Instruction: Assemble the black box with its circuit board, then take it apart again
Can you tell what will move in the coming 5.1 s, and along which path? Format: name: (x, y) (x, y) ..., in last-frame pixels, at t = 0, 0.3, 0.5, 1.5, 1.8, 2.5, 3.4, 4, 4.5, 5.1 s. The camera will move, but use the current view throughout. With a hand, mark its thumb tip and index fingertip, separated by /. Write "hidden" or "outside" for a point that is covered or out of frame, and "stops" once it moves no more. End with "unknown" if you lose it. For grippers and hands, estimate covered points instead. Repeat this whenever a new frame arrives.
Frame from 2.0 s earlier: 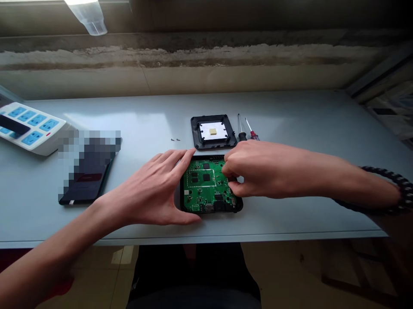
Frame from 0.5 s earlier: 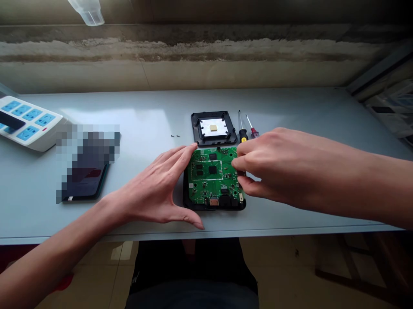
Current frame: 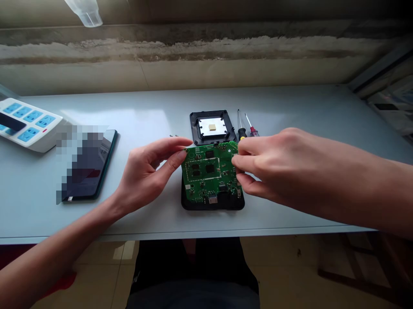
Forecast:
green circuit board: (212, 174) (211, 166) (209, 163) (209, 150) (210, 151) (215, 148) (212, 149) (210, 145) (210, 143) (210, 141)
left hand: (190, 154)/(193, 146) (190, 145)/(188, 139) (187, 142)/(186, 133) (190, 130)/(185, 114) (193, 129)/(187, 115) (202, 169)/(203, 118) (196, 179)/(202, 116) (196, 172)/(205, 109) (196, 169)/(204, 110) (195, 166)/(202, 109)
right hand: (249, 172)/(265, 183) (243, 165)/(260, 177) unknown

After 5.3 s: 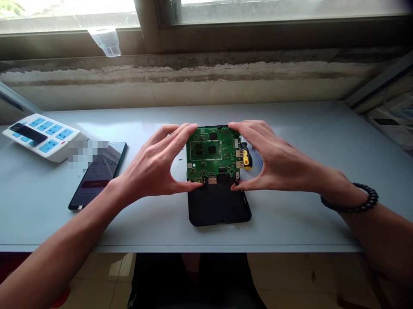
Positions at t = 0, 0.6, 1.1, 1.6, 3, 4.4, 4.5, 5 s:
green circuit board: (214, 155) (213, 155) (213, 152) (212, 152) (213, 159) (221, 160) stops
left hand: (200, 178)/(205, 130) (202, 178)/(205, 128) (203, 176)/(208, 126) (203, 176)/(207, 126) (201, 182)/(208, 132) (202, 175)/(203, 134) (204, 173)/(203, 135) (210, 177)/(202, 136)
right hand: (230, 190)/(222, 127) (227, 184)/(225, 128) (226, 184)/(227, 123) (229, 172)/(227, 125) (232, 182)/(223, 134) (246, 186)/(223, 162) (246, 187)/(225, 164) (248, 185)/(228, 163)

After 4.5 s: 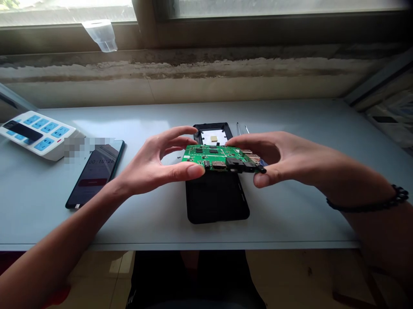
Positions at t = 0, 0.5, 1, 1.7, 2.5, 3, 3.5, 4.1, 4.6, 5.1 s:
left hand: (201, 171)/(201, 132) (208, 175)/(200, 134) (204, 188)/(203, 129) (202, 193)/(209, 134) (200, 181)/(206, 137) stops
right hand: (244, 185)/(224, 162) (246, 183)/(226, 161) (243, 205)/(218, 146) (232, 198)/(219, 139) (228, 188)/(220, 131) (228, 187)/(221, 131) (227, 186)/(221, 131) (229, 181)/(224, 130) (229, 177)/(225, 132) (228, 179)/(226, 132)

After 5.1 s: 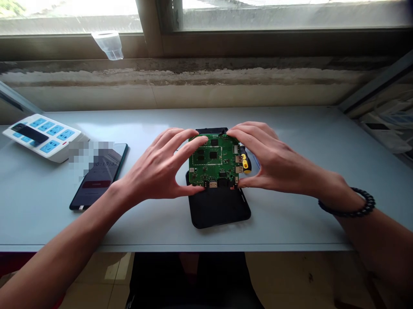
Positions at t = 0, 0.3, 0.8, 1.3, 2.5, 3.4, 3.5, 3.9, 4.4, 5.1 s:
green circuit board: (214, 160) (215, 161) (216, 161) (216, 161) (227, 144) (229, 162) (229, 164) (229, 167) (229, 175) (239, 162)
black box shell: (218, 199) (218, 199) (218, 199) (218, 199) (218, 199) (218, 197) (218, 197) (214, 195) (209, 192) (209, 190)
left hand: (202, 181)/(206, 141) (202, 181)/(206, 140) (205, 184)/(211, 139) (207, 187)/(212, 140) (203, 180)/(202, 142) (191, 170)/(179, 182) (191, 169)/(179, 181) (189, 166)/(175, 179) (186, 163)/(178, 175) (208, 218)/(203, 159)
right hand: (228, 182)/(227, 137) (229, 180)/(227, 137) (230, 194)/(224, 129) (226, 194)/(222, 134) (235, 170)/(234, 130) (243, 187)/(230, 144) (243, 189)/(230, 146) (243, 190)/(229, 149) (244, 197)/(230, 162) (255, 184)/(238, 149)

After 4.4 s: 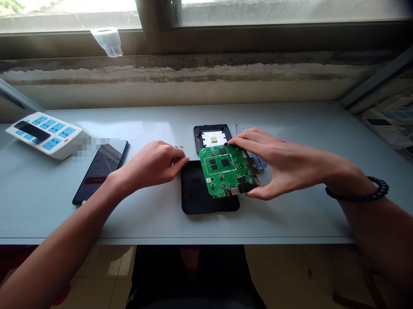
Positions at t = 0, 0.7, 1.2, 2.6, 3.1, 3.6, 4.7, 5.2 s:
green circuit board: (228, 171) (238, 157) (237, 155) (240, 186) (240, 184) (239, 183) (236, 187) (228, 188)
black box shell: (208, 187) (208, 185) (208, 185) (187, 179) (186, 179) (183, 172) (171, 126) (173, 128)
left hand: (185, 159)/(178, 171) (206, 211)/(203, 155) (198, 221)/(207, 157) (172, 207)/(180, 150) (171, 202)/(185, 152) (169, 195)/(186, 150) (166, 141)/(172, 108) (166, 142)/(173, 107)
right hand: (243, 192)/(229, 157) (253, 179)/(237, 145) (252, 177)/(236, 141) (259, 208)/(242, 175) (257, 204)/(247, 177) (256, 203)/(245, 175) (255, 208)/(244, 179) (247, 210)/(234, 177)

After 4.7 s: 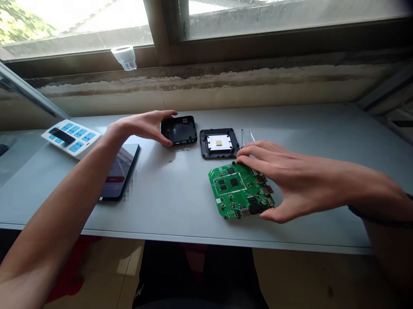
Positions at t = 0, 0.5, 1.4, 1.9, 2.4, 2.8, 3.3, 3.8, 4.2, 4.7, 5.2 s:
green circuit board: (239, 190) (230, 189) (177, 181) (171, 181) (175, 173) (175, 172) (170, 165) (171, 155) stops
yellow and black screwdriver: (243, 140) (243, 140) (243, 140) (243, 140) (243, 140) (243, 140) (243, 140) (243, 140) (243, 140) (248, 157) (291, 110)
left hand: (173, 145)/(179, 113) (173, 145)/(181, 112) (148, 104)/(153, 103) (142, 112)/(152, 115) (153, 120)/(162, 121) (156, 123)/(165, 127) (161, 130)/(170, 135) (190, 153)/(197, 155) (203, 154)/(204, 160) (212, 156)/(208, 163) (213, 154)/(211, 166)
right hand: (258, 211)/(248, 182) (250, 212)/(238, 180) (192, 204)/(194, 172) (185, 204)/(189, 171) (186, 194)/(189, 161) (186, 193)/(187, 157) (184, 179)/(182, 150) (234, 124)/(238, 135) (242, 147)/(243, 150) (234, 180)/(250, 172) (275, 113)/(282, 115)

